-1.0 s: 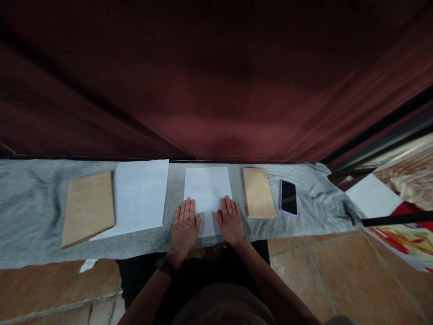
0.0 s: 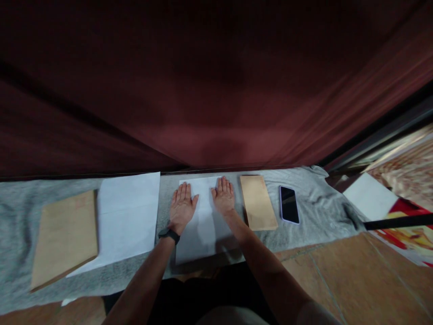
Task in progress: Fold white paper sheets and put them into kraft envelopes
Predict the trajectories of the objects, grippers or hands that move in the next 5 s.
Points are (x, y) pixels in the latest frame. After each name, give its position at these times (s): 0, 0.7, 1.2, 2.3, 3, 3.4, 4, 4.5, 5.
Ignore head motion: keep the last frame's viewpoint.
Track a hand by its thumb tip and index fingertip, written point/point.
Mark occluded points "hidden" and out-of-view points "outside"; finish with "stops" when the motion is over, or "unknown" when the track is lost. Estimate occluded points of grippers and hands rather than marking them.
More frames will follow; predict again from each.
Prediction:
left hand: (197, 196)/(188, 185) (199, 231)/(195, 213) (200, 252)/(201, 231) (189, 262)/(197, 252) (175, 263)/(192, 246) (192, 266)/(200, 242) (213, 205)/(213, 193) (181, 207)/(178, 195) (180, 207)/(183, 199)
right hand: (213, 189)/(220, 179) (214, 222)/(217, 207) (224, 238)/(224, 221) (239, 250)/(224, 243) (240, 250)/(224, 233) (232, 258)/(225, 238) (231, 245)/(222, 232) (235, 247)/(222, 231) (225, 226)/(218, 213)

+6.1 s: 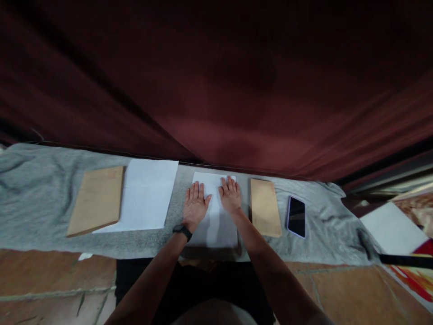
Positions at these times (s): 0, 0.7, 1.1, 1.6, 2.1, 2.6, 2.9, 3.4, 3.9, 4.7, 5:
left hand: (209, 196)/(201, 185) (208, 198)/(203, 187) (209, 214)/(209, 201) (203, 228)/(203, 210) (210, 248)/(213, 227) (210, 250)/(212, 227) (211, 244)/(214, 227) (211, 216)/(214, 201) (210, 198)/(211, 187) (197, 194)/(195, 184) (192, 191)/(193, 181)
right hand: (221, 189)/(223, 179) (221, 189)/(223, 180) (212, 207)/(214, 196) (219, 220)/(222, 206) (218, 234)/(220, 218) (218, 239)/(217, 222) (214, 239)/(212, 223) (216, 220)/(215, 206) (216, 199)/(218, 189) (220, 186)/(226, 177) (220, 187)/(226, 178)

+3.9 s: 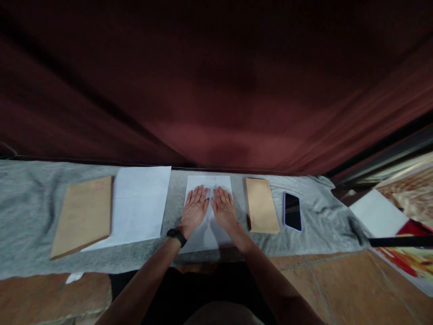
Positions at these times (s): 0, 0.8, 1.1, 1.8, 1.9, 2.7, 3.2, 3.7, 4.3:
left hand: (206, 201)/(206, 190) (193, 199)/(190, 189) (188, 196)/(188, 186) (207, 195)/(206, 185) (208, 197)/(206, 187) (203, 230)/(204, 213) (194, 237)/(191, 219) (195, 254)/(201, 237) (186, 248)/(200, 240)
right hand: (213, 202)/(214, 191) (216, 188)/(221, 179) (216, 189)/(222, 180) (212, 193)/(216, 182) (212, 193)/(216, 183) (211, 229)/(212, 214) (222, 233)/(223, 217) (229, 248)/(226, 232) (234, 247)/(225, 236)

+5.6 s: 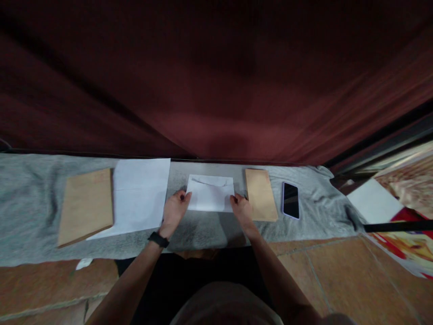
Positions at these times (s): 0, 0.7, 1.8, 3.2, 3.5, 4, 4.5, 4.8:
left hand: (189, 194)/(188, 201) (191, 187)/(187, 192) (191, 191)/(186, 195) (191, 193)/(189, 191) (202, 193)/(204, 183) (210, 193)/(210, 182) (206, 194)/(208, 183) (206, 192)/(204, 181)
right hand: (232, 197)/(232, 200) (231, 190)/(235, 193) (232, 193)/(234, 195) (217, 200)/(221, 187) (216, 200)/(221, 187) (218, 199)/(221, 187) (207, 193)/(209, 184) (214, 194)/(217, 183)

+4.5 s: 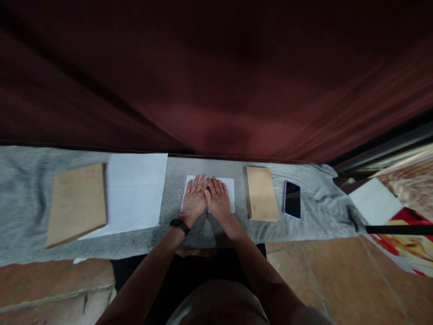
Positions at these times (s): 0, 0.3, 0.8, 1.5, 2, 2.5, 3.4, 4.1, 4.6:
left hand: (205, 192)/(207, 180) (205, 190)/(203, 178) (196, 192)/(190, 179) (196, 192)/(190, 179) (213, 192)/(210, 180) (205, 193)/(203, 181) (202, 190)/(197, 178) (199, 195)/(194, 182) (203, 190)/(197, 177)
right hand: (206, 191)/(208, 181) (213, 192)/(216, 181) (223, 192)/(229, 181) (218, 192)/(224, 181) (219, 192)/(225, 181) (209, 192)/(211, 181) (217, 194)/(222, 182) stops

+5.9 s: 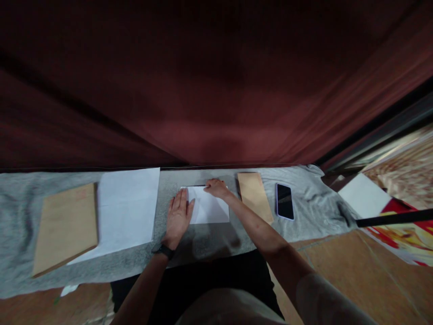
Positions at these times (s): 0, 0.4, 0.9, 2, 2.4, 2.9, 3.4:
white paper sheet: (204, 204) (195, 183) (205, 210) stops
left hand: (192, 204)/(186, 191) (176, 191)/(176, 189) (191, 237)/(202, 228) (205, 202)/(202, 190) (206, 219)/(207, 204) (201, 230)/(202, 213) (206, 227)/(203, 209)
right hand: (206, 189)/(204, 190) (206, 173)/(206, 174) (223, 214)/(213, 210) (209, 210)/(210, 197) (210, 210)/(210, 196) (203, 222)/(204, 207) (213, 225)/(215, 208)

